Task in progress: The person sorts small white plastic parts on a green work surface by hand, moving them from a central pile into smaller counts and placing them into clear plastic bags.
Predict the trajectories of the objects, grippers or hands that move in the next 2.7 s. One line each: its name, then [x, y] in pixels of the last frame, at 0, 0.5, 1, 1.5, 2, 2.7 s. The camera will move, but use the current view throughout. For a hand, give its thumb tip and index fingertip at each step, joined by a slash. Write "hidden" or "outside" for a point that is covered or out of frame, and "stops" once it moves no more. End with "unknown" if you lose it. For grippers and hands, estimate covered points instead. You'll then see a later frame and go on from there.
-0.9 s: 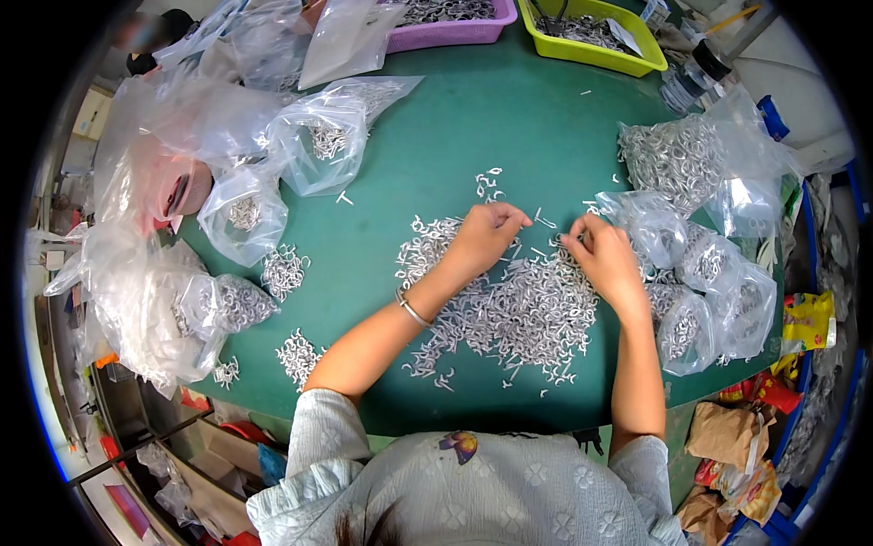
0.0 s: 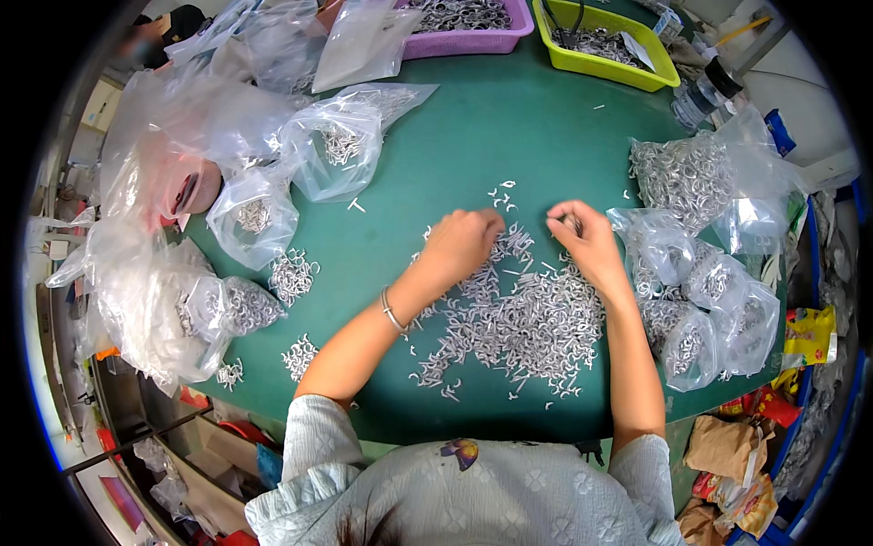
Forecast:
handful of small white plastic parts: hidden hidden [474, 215] [473, 233] [490, 229] [529, 256]
left hand: [494, 222]/[496, 218] [497, 240]/[490, 228] [498, 228]/[494, 227] [486, 211]/[503, 216] [496, 201]/[512, 208] [545, 233]/[557, 237]
right hand: [550, 224]/[553, 226] [527, 237]/[539, 233] [530, 230]/[536, 227] [512, 184]/[525, 175] [510, 207]/[518, 208] [599, 227]/[611, 231]

